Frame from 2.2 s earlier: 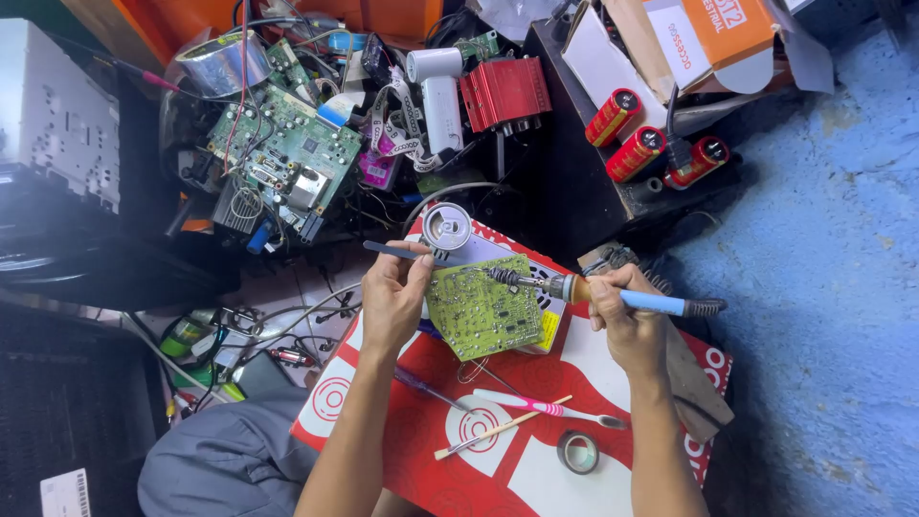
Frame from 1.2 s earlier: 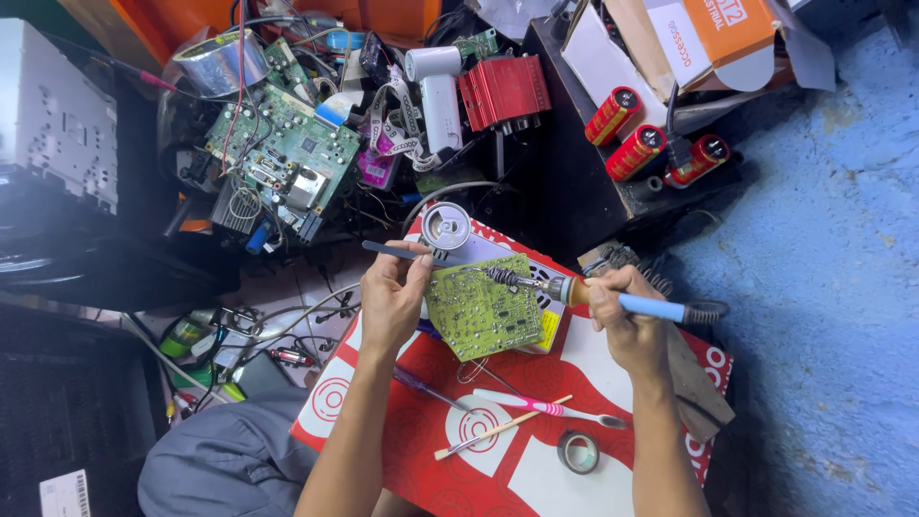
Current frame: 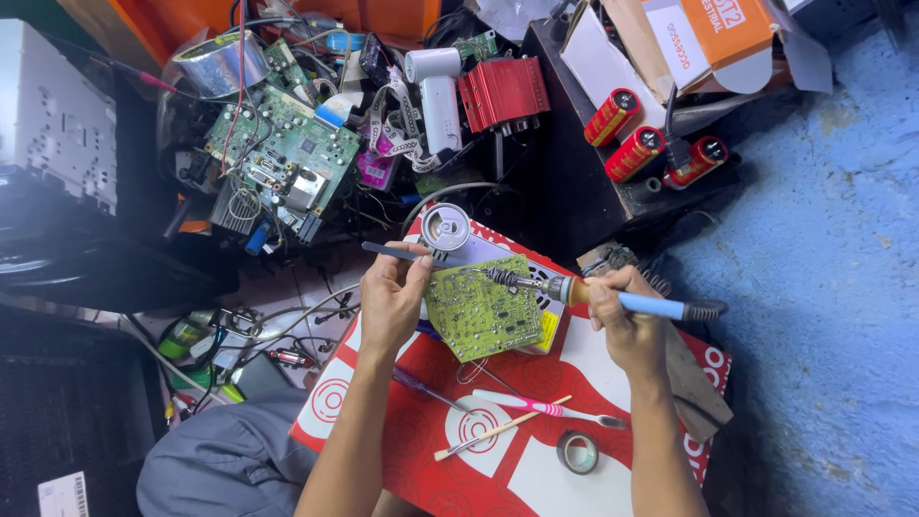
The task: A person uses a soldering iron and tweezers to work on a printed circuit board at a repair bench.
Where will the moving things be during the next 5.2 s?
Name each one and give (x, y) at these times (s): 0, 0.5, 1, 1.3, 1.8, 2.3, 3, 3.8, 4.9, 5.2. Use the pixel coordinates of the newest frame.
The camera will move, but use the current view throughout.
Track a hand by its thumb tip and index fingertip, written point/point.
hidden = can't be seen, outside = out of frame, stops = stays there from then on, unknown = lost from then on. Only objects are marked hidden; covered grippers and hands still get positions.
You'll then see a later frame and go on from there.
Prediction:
right hand: (595, 284)/(588, 289) (592, 287)/(587, 288) (593, 284)/(586, 289) (591, 285)/(584, 287) (587, 301)/(591, 286) (583, 292)/(590, 286) (584, 293)/(590, 289) stops

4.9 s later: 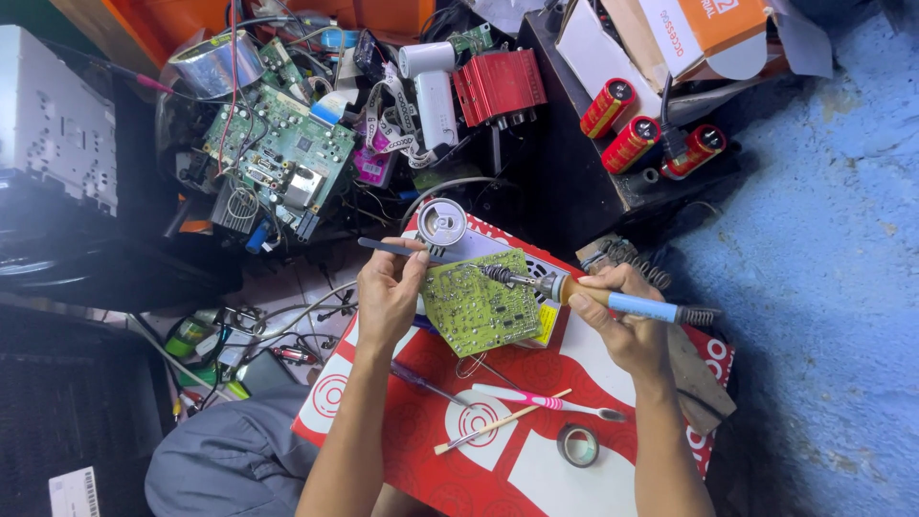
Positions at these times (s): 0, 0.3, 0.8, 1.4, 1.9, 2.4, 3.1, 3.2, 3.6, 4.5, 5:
right hand: (574, 291)/(585, 288) (575, 292)/(586, 286) (575, 293)/(586, 287) (577, 296)/(588, 287) (576, 290)/(583, 286) (574, 291)/(585, 285) (571, 292)/(586, 285) (570, 292)/(585, 285) (574, 293)/(586, 285) (591, 263)/(594, 288) (585, 266)/(591, 285)

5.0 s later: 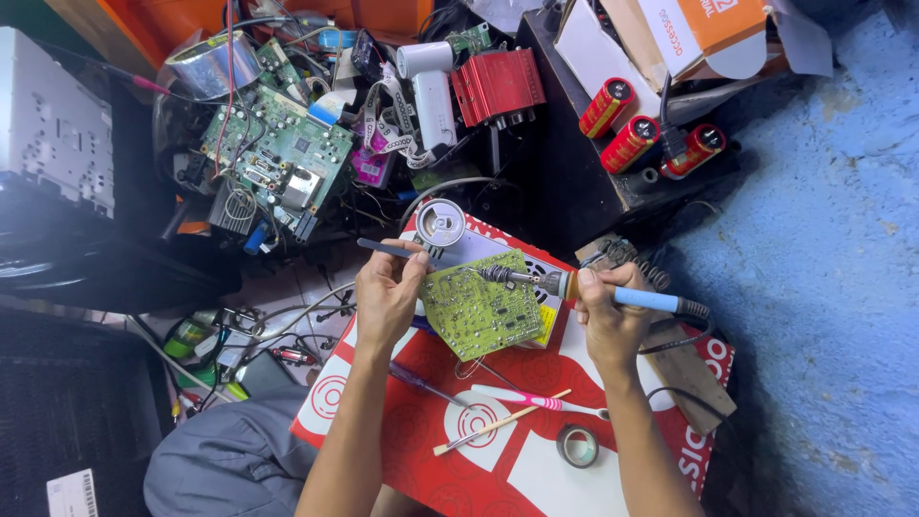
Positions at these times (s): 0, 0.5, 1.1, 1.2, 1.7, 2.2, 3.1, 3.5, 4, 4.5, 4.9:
blue-handled soldering iron: (576, 286) (575, 288) (574, 291) (572, 291) (574, 287) (573, 286) (598, 280) (566, 278) (555, 268) (551, 266) (566, 265)
metal tweezers: (406, 254) (407, 253) (406, 254) (406, 254) (406, 254) (407, 253) (409, 253) (410, 253) (401, 296) (428, 304) (461, 305)
green and yellow-brown circuit board: (481, 306) (481, 306) (481, 306) (481, 306) (481, 306) (481, 306) (481, 306) (481, 306) (492, 310) (501, 303) (531, 301)
left hand: (422, 255)/(425, 253) (423, 255)/(426, 253) (423, 256)/(426, 253) (423, 257)/(426, 253) (423, 257)/(425, 254) (422, 257)/(424, 254) (421, 253)/(425, 248) (425, 252)/(427, 249) (433, 272)/(438, 265) (452, 289)/(449, 281) (472, 310)/(467, 303)
right hand: (584, 268)/(590, 287) (589, 268)/(592, 291) (587, 272)/(591, 291) (585, 275)/(593, 294) (586, 271)/(590, 287) (582, 273)/(590, 285) (612, 273)/(613, 277) (552, 310)/(561, 270) (503, 308)/(534, 287) (484, 342)/(532, 286) (499, 371)/(553, 287)

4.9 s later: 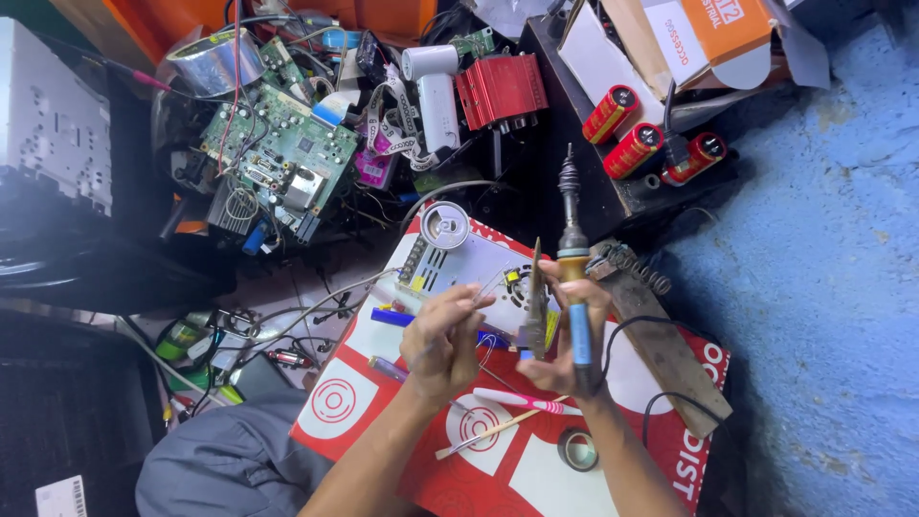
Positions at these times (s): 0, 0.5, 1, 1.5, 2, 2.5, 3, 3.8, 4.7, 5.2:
blue-handled soldering iron: (573, 269) (576, 265) (575, 264) (577, 268) (572, 267) (570, 271) (566, 272) (565, 271) (619, 263) (666, 266)
metal tweezers: (468, 307) (482, 341) (487, 351) (483, 350) (470, 356) (473, 316) (472, 297) (477, 297) (469, 268) (554, 274)
green and yellow-brown circuit board: (536, 304) (555, 323) (553, 322) (543, 317) (563, 326) (562, 333) (555, 333) (560, 333) (613, 330) (633, 328)
left hand: (479, 313)/(475, 305) (498, 347)/(487, 333) (508, 355)/(493, 342) (504, 342)/(496, 336) (488, 364)/(481, 350) (467, 321)/(469, 307) (465, 299)/(470, 293) (469, 298)/(469, 289) (496, 267)/(505, 265) (584, 290)/(577, 298)
right hand: (505, 374)/(559, 291) (586, 393)/(590, 291) (574, 393)/(585, 289) (550, 399)/(581, 293) (627, 391)/(590, 289) (626, 385)/(588, 290) (608, 388)/(576, 294) (633, 386)/(576, 290) (684, 380)/(634, 278) (699, 400)/(674, 286)

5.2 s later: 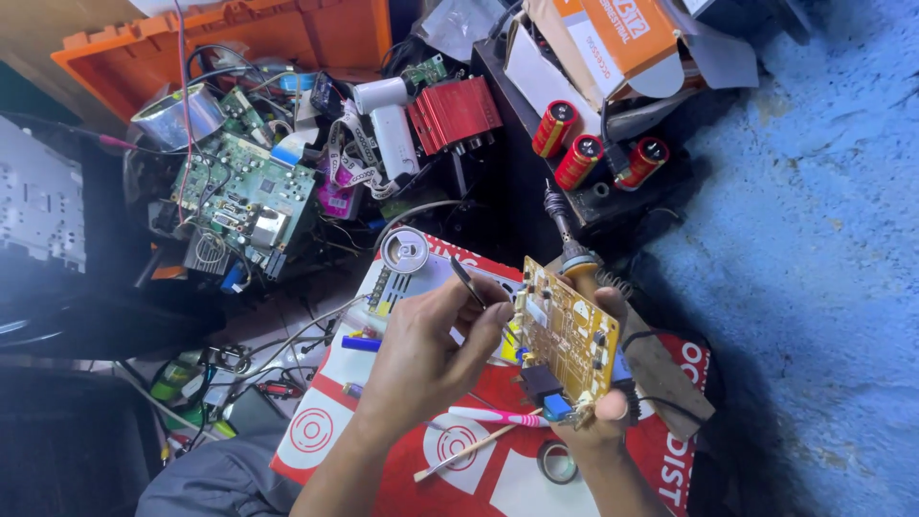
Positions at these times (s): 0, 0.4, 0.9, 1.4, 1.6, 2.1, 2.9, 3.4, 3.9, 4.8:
blue-handled soldering iron: (583, 277) (566, 275) (543, 270) (545, 273) (535, 276) (531, 277) (539, 272) (535, 271) (530, 273) (537, 270)
metal tweezers: (477, 294) (473, 292) (384, 328) (416, 381) (431, 383) (433, 313) (521, 435) (527, 440) (533, 451) (555, 437)
green and yellow-brown circuit board: (566, 339) (567, 343) (567, 342) (547, 335) (533, 334) (521, 337) (525, 324) (523, 325) (523, 328) (529, 322)
left hand: (505, 308)/(503, 315) (505, 305)/(505, 309) (394, 325)/(402, 292) (442, 365)/(450, 334) (455, 377)/(464, 343) (453, 313)/(466, 291) (536, 395)/(527, 376) (538, 381)/(533, 375) (545, 409)/(543, 382) (532, 393)/(556, 375)
right hand: (614, 408)/(600, 295) (638, 396)/(591, 294) (661, 360)/(585, 283) (626, 365)/(572, 289) (602, 368)/(563, 291) (596, 374)/(551, 291) (594, 354)/(563, 289) (591, 349)/(556, 286) (585, 351)/(552, 284) (613, 345)/(558, 282)

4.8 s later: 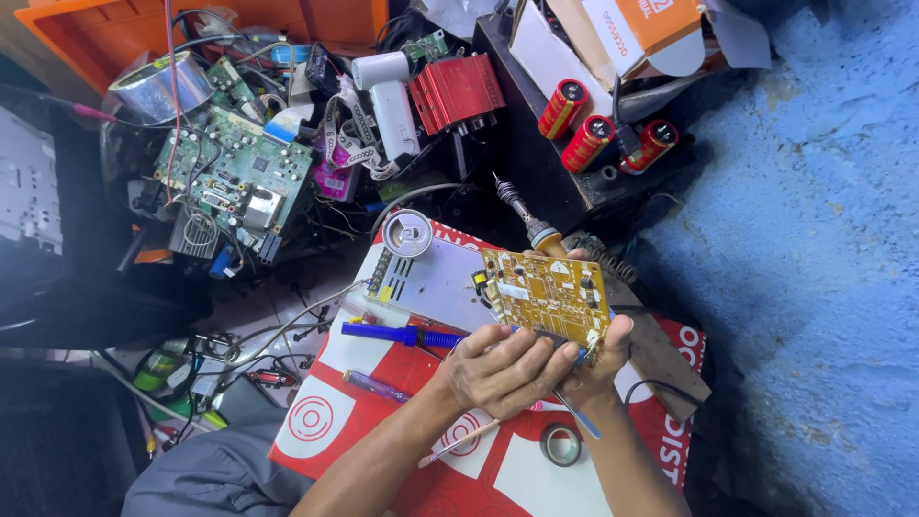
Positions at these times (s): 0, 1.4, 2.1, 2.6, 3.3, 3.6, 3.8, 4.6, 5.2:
blue-handled soldering iron: (551, 247) (583, 243) (584, 248) (584, 250) (561, 258) stops
metal tweezers: (576, 412) (561, 397) (511, 303) (481, 245) (485, 293) (474, 336) (497, 360) (506, 360) (511, 356)
green and yellow-brown circuit board: (546, 299) (555, 290) (550, 292) (553, 296) (535, 307) (532, 302) stops
left hand: (553, 369)/(577, 351) (560, 351)/(561, 338) (439, 259)/(452, 233) (489, 257)/(493, 251) (492, 289)/(486, 243) (500, 313)/(490, 272) (530, 348)/(520, 309) (537, 347)/(522, 328) (528, 319)/(525, 329)
right hand: (630, 322)/(571, 260) (633, 288)/(607, 252) (629, 291)/(606, 257) (624, 298)/(607, 256) (595, 301)/(577, 274) (599, 295)/(580, 268) (598, 300)/(577, 272) (590, 305)/(574, 277) (584, 307)/(571, 279)

